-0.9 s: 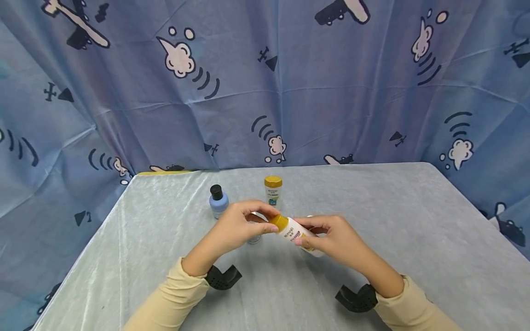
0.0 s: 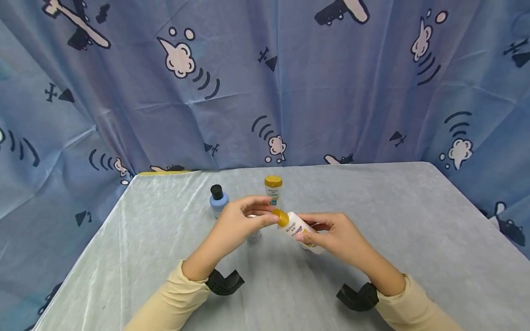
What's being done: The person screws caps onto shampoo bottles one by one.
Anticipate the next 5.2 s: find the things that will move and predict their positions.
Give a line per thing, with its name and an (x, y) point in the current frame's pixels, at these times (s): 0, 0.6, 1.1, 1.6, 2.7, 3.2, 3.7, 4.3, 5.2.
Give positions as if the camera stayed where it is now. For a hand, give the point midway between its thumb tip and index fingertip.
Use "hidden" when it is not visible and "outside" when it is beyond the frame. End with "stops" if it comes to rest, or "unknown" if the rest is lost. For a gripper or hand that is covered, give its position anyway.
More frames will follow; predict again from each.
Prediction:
left hand: (286, 210) (290, 218) (290, 218) (290, 219) (290, 219) (278, 206) (289, 216) (290, 216) (292, 220)

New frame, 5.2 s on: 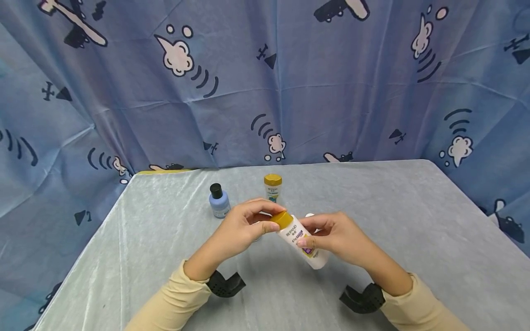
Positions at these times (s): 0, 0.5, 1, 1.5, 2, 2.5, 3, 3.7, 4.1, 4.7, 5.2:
white shampoo bottle with purple label: (304, 243) (306, 254) (306, 232) (302, 229) (301, 230) (303, 239) (302, 244) (300, 248) (300, 252) (300, 239) (312, 192)
gold shampoo bottle cap: (282, 220) (283, 225) (285, 209) (282, 212) (282, 212) (284, 214) (285, 217) (284, 219) (285, 223) (286, 208) (308, 162)
left hand: (291, 219) (293, 222) (291, 210) (293, 211) (293, 213) (294, 213) (295, 215) (296, 216) (297, 220) (296, 208) (309, 181)
right hand: (302, 234) (306, 241) (306, 225) (302, 229) (303, 228) (304, 232) (304, 235) (303, 237) (304, 242) (304, 226) (320, 181)

